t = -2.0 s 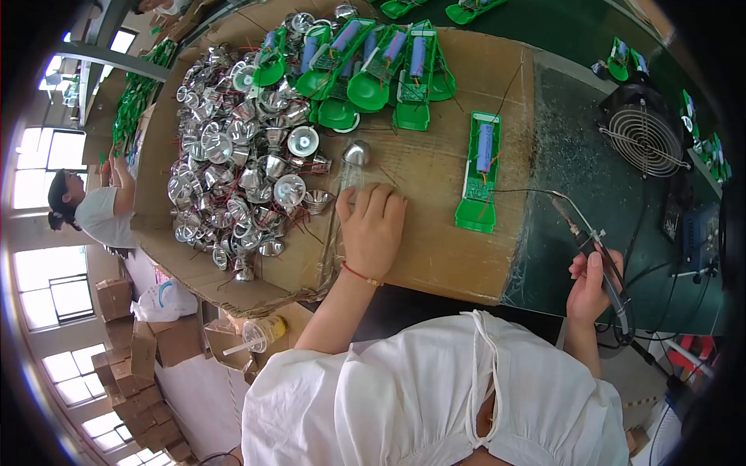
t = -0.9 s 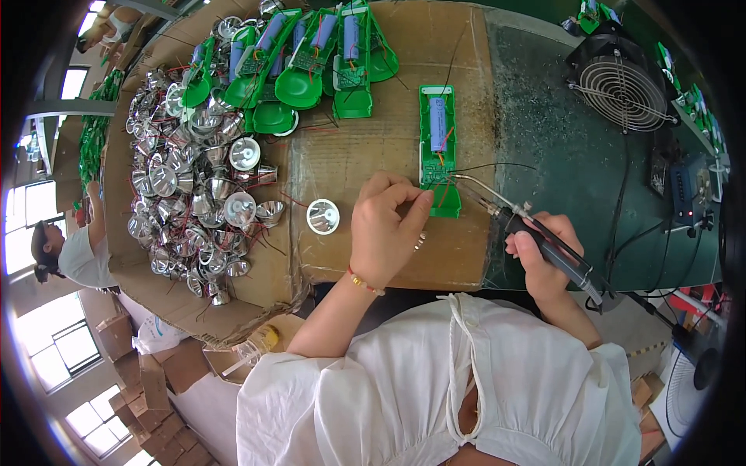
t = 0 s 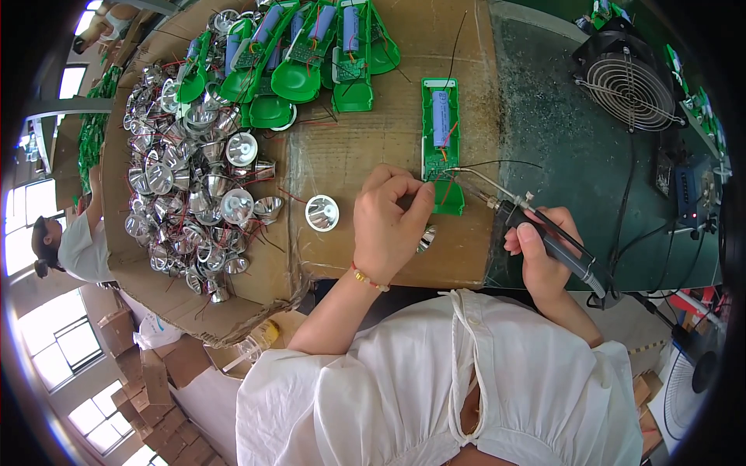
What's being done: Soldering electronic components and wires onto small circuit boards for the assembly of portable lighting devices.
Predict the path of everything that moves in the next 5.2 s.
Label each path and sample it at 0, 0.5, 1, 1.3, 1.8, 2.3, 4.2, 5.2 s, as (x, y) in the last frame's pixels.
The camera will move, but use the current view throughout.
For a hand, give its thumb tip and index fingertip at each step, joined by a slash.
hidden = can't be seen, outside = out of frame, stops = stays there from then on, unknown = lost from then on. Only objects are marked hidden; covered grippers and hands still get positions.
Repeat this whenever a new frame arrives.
soldering iron with solder feeder: (543, 235) (543, 232) (530, 226) (542, 226) (551, 230) (588, 219) (540, 242) (530, 228)
green lamp housing with battery: (442, 146) (442, 146) (442, 146) (442, 146) (442, 146) (480, 88) outside outside
silver reflector cup with wires: (425, 238) (423, 239) (423, 236) (422, 238) (428, 236) (522, 152) outside outside
left hand: (426, 186)/(422, 190) (425, 183)/(420, 190) (425, 183)/(418, 190) (423, 184)/(416, 192) (420, 184)/(412, 192) (452, 128)/(441, 137) (412, 186)/(406, 185) (416, 174)/(406, 181)
right hand: (523, 223)/(529, 214) (529, 219)/(534, 210) (510, 210)/(516, 207) (527, 214)/(530, 204) (533, 217)/(537, 209) (576, 205)/(580, 201) (518, 230)/(527, 222) (513, 215)/(518, 209)

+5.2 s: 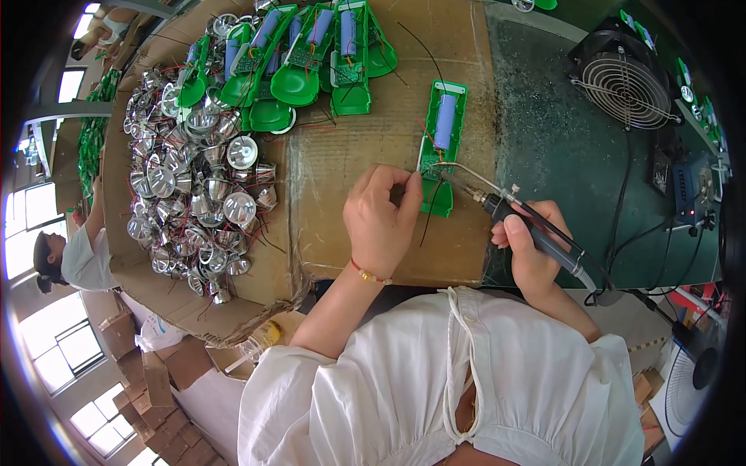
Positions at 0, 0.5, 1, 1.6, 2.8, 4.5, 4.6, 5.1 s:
soldering iron with solder feeder: (527, 227) (522, 227) (534, 230) (536, 232) (565, 223) (576, 225) (578, 227) (543, 238)
right hand: (510, 215)/(515, 208) (502, 214)/(509, 207) (515, 219)/(522, 210) (516, 221)/(522, 214) (553, 211)/(558, 205) (569, 213)/(570, 206) (568, 216)/(570, 208) (526, 230)/(534, 221)

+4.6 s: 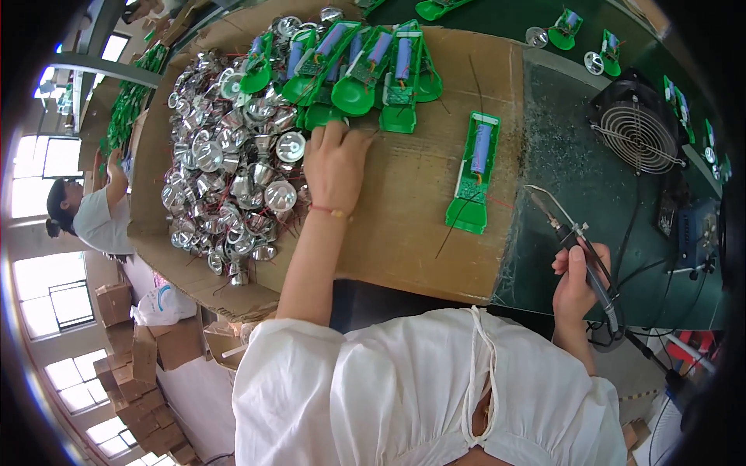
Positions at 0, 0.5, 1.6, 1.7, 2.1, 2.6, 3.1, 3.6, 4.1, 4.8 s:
soldering iron with solder feeder: (584, 257) (552, 262) (553, 254) (552, 254) (551, 256) (557, 256) (570, 252) (585, 243) stops
green lamp housing with battery: (474, 172) (474, 172) (474, 172) (474, 172) (474, 172) (474, 172) (474, 172) (532, 53) (562, 32) (562, 32)
green lamp housing with battery: hidden hidden hidden hidden hidden hidden hidden (491, 3) (492, 30) (479, 171)
silver reflector cup with wires: (343, 122) hidden hidden hidden hidden hidden hidden (531, 85) (545, 41) (545, 41)
left hand: (362, 138)/(361, 140) (451, 200)/(445, 204) (453, 195)/(446, 201) (453, 196)/(445, 201) (459, 205)/(453, 206) (459, 205)/(451, 208) (458, 204)/(448, 208) (513, 64)/(503, 62) (492, 53)/(471, 27) (314, 170)/(301, 171)
right hand: (576, 246)/(578, 240) (538, 252)/(545, 247) (537, 239)/(543, 235) (537, 240)/(542, 235) (536, 242)/(542, 238) (541, 243)/(547, 240) (556, 239)/(561, 235) (576, 231)/(579, 230) stops

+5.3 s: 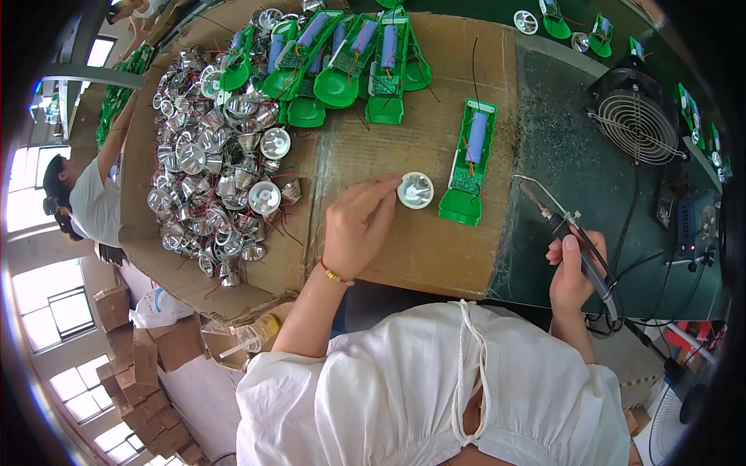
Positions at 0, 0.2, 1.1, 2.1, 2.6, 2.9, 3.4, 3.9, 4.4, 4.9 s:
soldering iron with solder feeder: (576, 247) (573, 248) (544, 247) (547, 247) (555, 251) (564, 247) (587, 235) (577, 234) (589, 229) (582, 240)
green lamp housing with battery: (470, 162) (470, 162) (470, 162) (470, 162) (470, 162) (470, 162) (520, 79) (548, 10) stops
green lamp housing with battery: hidden hidden hidden hidden hidden hidden outside outside (465, 159) (466, 159)
silver reflector cup with wires: (415, 190) (413, 213) hidden hidden hidden hidden (515, 128) (531, 18) stops
silver reflector cup with wires: (265, 197) (265, 197) (265, 197) (265, 197) (265, 197) (265, 197) (265, 197) (265, 197) (265, 197) (317, 184)
left hand: (386, 197)/(396, 182) (399, 185)/(392, 158) (446, 193)/(440, 197) (454, 195)/(443, 197) (454, 196)/(446, 199) (454, 195)/(445, 197) (495, 104)/(487, 108) (453, 16)/outside (453, 202)/(437, 167) (271, 171)/(272, 171)
right hand: (570, 235)/(571, 229) (568, 237)/(570, 231) (522, 234)/(530, 228) (532, 235)/(538, 230) (540, 237)/(545, 231) (546, 235)/(553, 228) (575, 218)/(577, 217) (565, 219)/(567, 217) (583, 213)/(580, 210) (577, 228)/(575, 222)

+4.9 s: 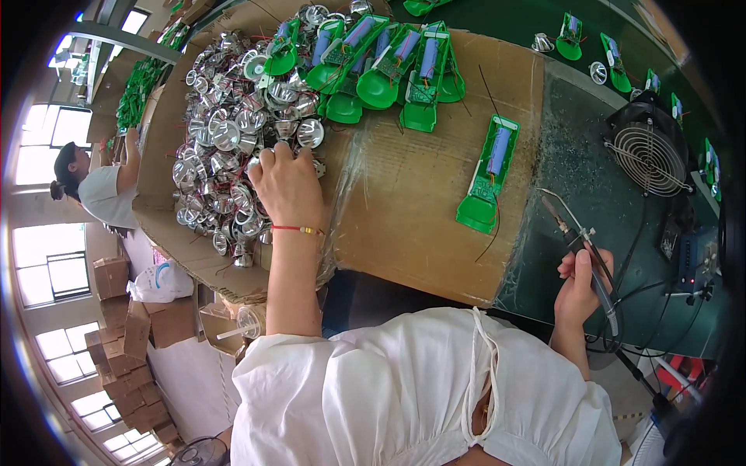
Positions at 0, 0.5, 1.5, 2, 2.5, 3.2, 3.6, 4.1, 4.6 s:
soldering iron with solder feeder: (589, 261) (578, 266) (546, 256) (560, 260) (553, 262) (549, 263) (563, 265) (570, 267) (589, 262)
green lamp housing with battery: (490, 174) (490, 174) (490, 174) (490, 174) (490, 174) (490, 174) (490, 174) (490, 174) (536, 126)
silver reflector cup with wires: (345, 177) (411, 173) hidden hidden (417, 179) hidden hidden (544, 41) (544, 41)
left hand: (302, 159)/(303, 160) (434, 185)/(431, 181) (467, 198)/(459, 201) (466, 196)/(459, 201) (475, 204)/(466, 203) unknown
right hand: (585, 249)/(583, 243) (573, 254)/(575, 249) (531, 240)/(537, 237) (547, 245)/(551, 240) (539, 249)/(545, 247) (534, 254)/(542, 249) (546, 252)/(555, 248) (558, 252)/(563, 246) (582, 249)/(586, 246)

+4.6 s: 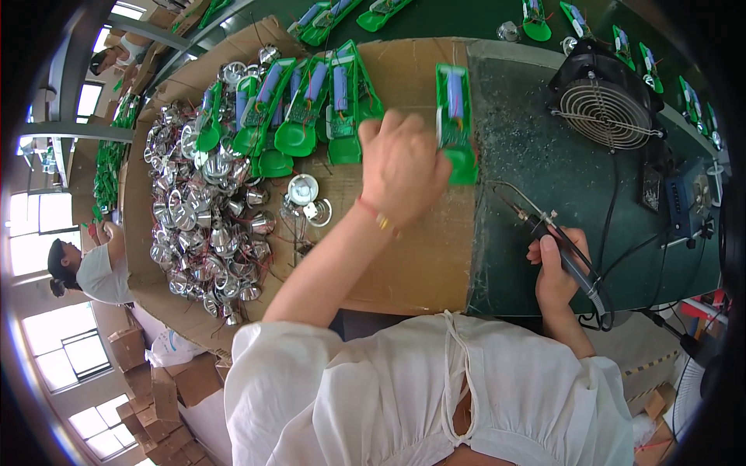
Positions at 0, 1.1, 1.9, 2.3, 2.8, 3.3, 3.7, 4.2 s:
soldering iron with solder feeder: (557, 246) (556, 244) (564, 241) (556, 260) (514, 272) stops
green lamp housing with battery: (456, 123) (473, 27) stops
green lamp housing with battery: (342, 111) (327, 93) (429, 193) stops
left hand: (436, 150)/(424, 152) (325, 111)/(334, 128) (431, 252)/(409, 263) (360, 227)/(352, 230) (409, 226)/(400, 228) stops
right hand: (545, 235)/(550, 230) (541, 230)/(544, 226) (551, 226)/(553, 222) (543, 246)/(546, 238) (497, 262)/(505, 256) stops

